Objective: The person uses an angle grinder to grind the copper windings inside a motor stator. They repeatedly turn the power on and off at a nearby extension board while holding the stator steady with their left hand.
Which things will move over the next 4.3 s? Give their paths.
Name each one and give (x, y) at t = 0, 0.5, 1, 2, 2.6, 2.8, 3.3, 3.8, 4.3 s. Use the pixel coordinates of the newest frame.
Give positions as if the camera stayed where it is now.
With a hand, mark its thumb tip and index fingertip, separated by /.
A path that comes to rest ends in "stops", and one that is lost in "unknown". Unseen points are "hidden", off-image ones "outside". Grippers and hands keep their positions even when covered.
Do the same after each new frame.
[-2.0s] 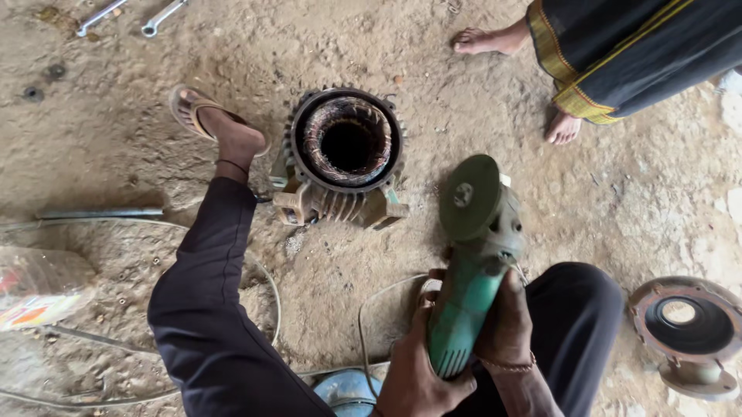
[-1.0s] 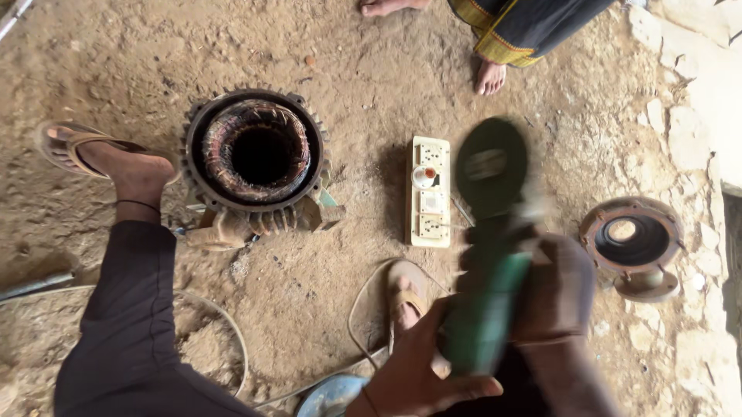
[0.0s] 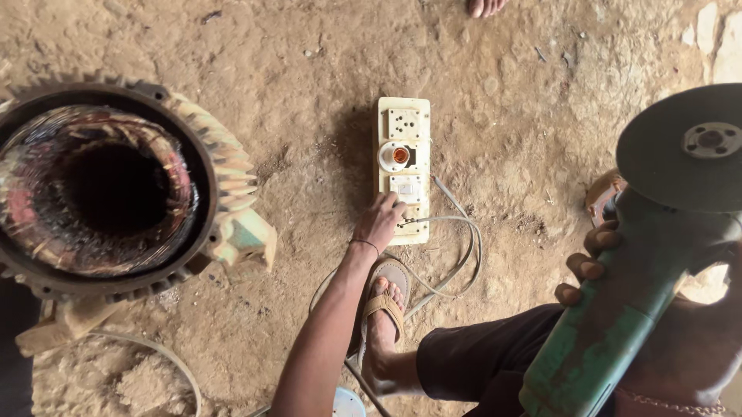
green angle grinder: (643, 261) (643, 266) (635, 263) (624, 247) (608, 241) (565, 250) (320, 395) outside outside
grey power cord: (464, 220) (463, 221) (462, 225) (458, 216) (456, 214) (466, 228) (466, 228) (450, 285) (428, 299)
left hand: (394, 210)/(405, 204) (403, 227)/(407, 216) (408, 227)/(404, 217) (404, 222)/(401, 216) (408, 228)/(405, 216) (521, 414)/(489, 300) outside/(326, 386) outside outside
right hand: (726, 250)/(606, 207) (704, 254)/(587, 216) (703, 249)/(590, 221) (698, 231)/(591, 216) (703, 228)/(583, 199) (663, 244)/(537, 207) (630, 395)/(604, 327) (411, 235)/(416, 220) (397, 236)/(399, 231)

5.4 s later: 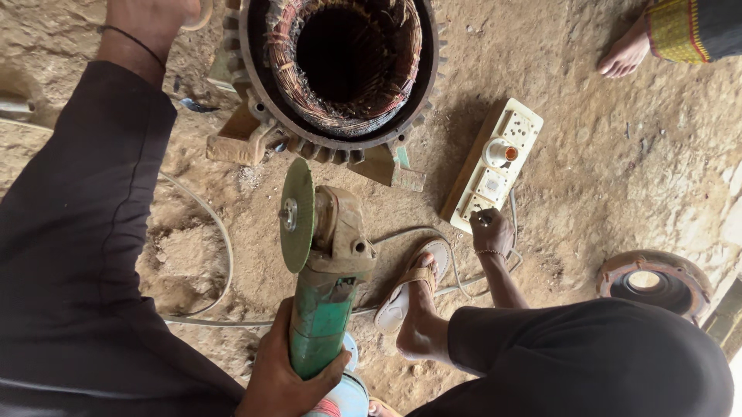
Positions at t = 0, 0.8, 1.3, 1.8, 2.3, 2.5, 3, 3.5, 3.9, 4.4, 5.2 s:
green angle grinder: (327, 278) (336, 274) (340, 270) (344, 271) (343, 267) (345, 265) (354, 269) (392, 290) (552, 363) (588, 376) (428, 297)
grey power cord: (464, 284) (472, 283) (474, 277) (480, 275) (481, 275) (481, 270) (497, 277) (402, 354) (402, 354) (402, 354) (549, 338)
left hand: (346, 359)/(322, 303) (355, 352)/(328, 297) (361, 351)/(334, 295) (364, 349)/(338, 296) (362, 346)/(337, 303) (365, 345)/(340, 298) (373, 349)/(347, 302) (402, 397)/(380, 329) outside/(502, 389) outside/(529, 389) (422, 388)/(401, 319)
right hand: (475, 209)/(477, 211) (482, 200)/(488, 200) (483, 202)/(487, 201) (478, 194)/(482, 196) (483, 199)/(487, 200) (482, 197)/(485, 197) (483, 198)/(488, 198) (684, 223)/(664, 208) (576, 413)/(508, 340) (641, 408)/(565, 337) (498, 227)/(495, 218)

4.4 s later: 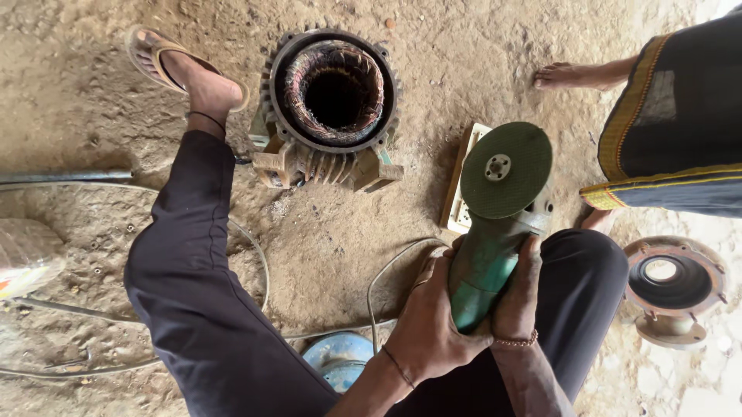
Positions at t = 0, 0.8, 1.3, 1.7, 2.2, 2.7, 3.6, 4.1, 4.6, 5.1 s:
green angle grinder: (496, 232) (406, 238) (391, 231) (424, 239) (444, 253) (426, 255) (399, 252) (385, 235) stops
grey power cord: (392, 261) (488, 239) (469, 195) (469, 195) (469, 195) (469, 195) (506, 253) (499, 252) (490, 260) (518, 238)
left hand: (497, 330)/(458, 244) (410, 300)/(389, 257) (399, 290)/(379, 254) (431, 311)/(404, 247) (460, 337)/(423, 261) (437, 322)/(415, 278) (416, 298)/(399, 280) (407, 268)/(391, 257) stops
right hand: (537, 247)/(491, 226) (466, 205)/(467, 204) (478, 203)/(477, 170) (453, 251)/(425, 242) (468, 261)/(440, 249) (448, 260)/(420, 251) (488, 208)/(490, 200) (486, 209)/(487, 213) (481, 209)/(482, 213) (473, 205)/(478, 207)

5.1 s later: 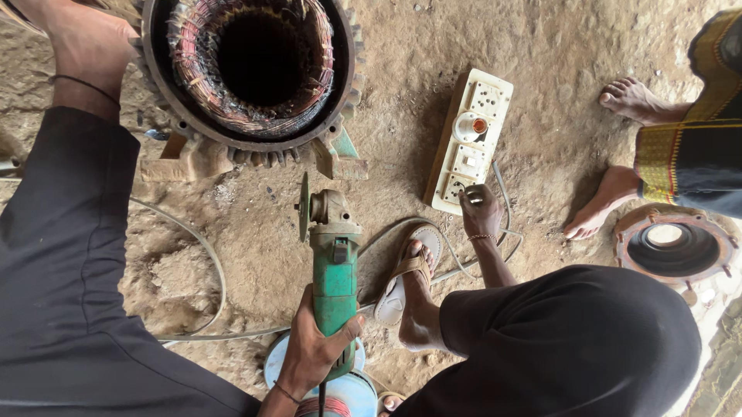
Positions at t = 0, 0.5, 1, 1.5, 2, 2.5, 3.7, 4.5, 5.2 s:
green angle grinder: (335, 269) (335, 268) (335, 267) (333, 266) (341, 269) (342, 269) (452, 336) (466, 351) (596, 329)
grey power cord: (510, 237) (512, 228) (511, 227) (511, 218) (509, 217) (511, 217) (533, 317) stops
left hand: (362, 319)/(344, 295) (360, 318)/(345, 295) (361, 317)/(344, 290) (361, 315)/(343, 291) (367, 319)/(347, 295) (366, 321)/(346, 297) outside/(436, 367) outside/(420, 353) outside/(463, 380)
right hand: (459, 187)/(465, 189) (460, 182)/(463, 187) (463, 186)/(466, 191) (463, 178)/(467, 182) (458, 178)/(464, 181) (461, 193)/(466, 189) (551, 389)/(509, 311) (506, 374)/(453, 319) (656, 377)/(550, 285)

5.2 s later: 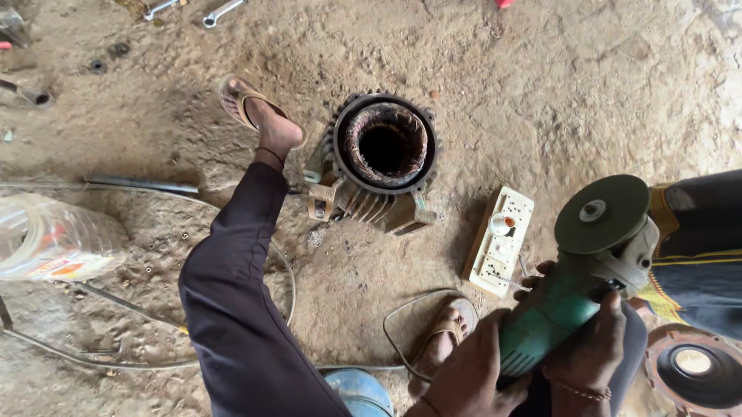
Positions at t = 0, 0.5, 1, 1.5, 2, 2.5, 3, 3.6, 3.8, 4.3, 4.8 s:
green angle grinder: (580, 276) (496, 221) (420, 152) (407, 152) stops
grey power cord: (400, 308) (400, 308) (416, 273) (391, 239) (409, 243) (412, 247) (409, 246) (403, 242) stops
left hand: (534, 386)/(502, 310) (528, 329)/(501, 270) (422, 261)/(415, 242) (445, 234)/(437, 203) (453, 238)/(435, 204) (456, 240)/(434, 204) stops
right hand: (616, 301)/(555, 266) (479, 210)/(502, 204) (397, 163)/(422, 151) (384, 162)/(414, 151) (385, 161)/(416, 151) (382, 159)/(414, 143) stops

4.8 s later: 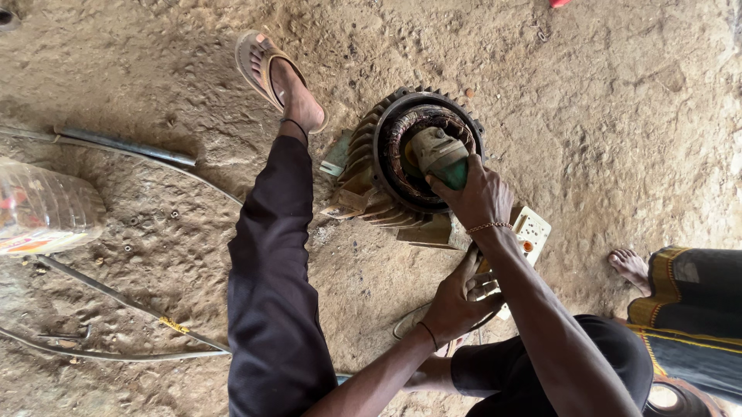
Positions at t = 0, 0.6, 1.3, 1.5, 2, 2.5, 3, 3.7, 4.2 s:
left hand: (508, 299)/(474, 244) (508, 267)/(480, 231) (501, 252)/(485, 225) (501, 252)/(490, 230) (502, 256)/(490, 226) (498, 256)/(486, 230) (497, 258)/(485, 230) (498, 258)/(491, 237) (497, 259)/(493, 242)

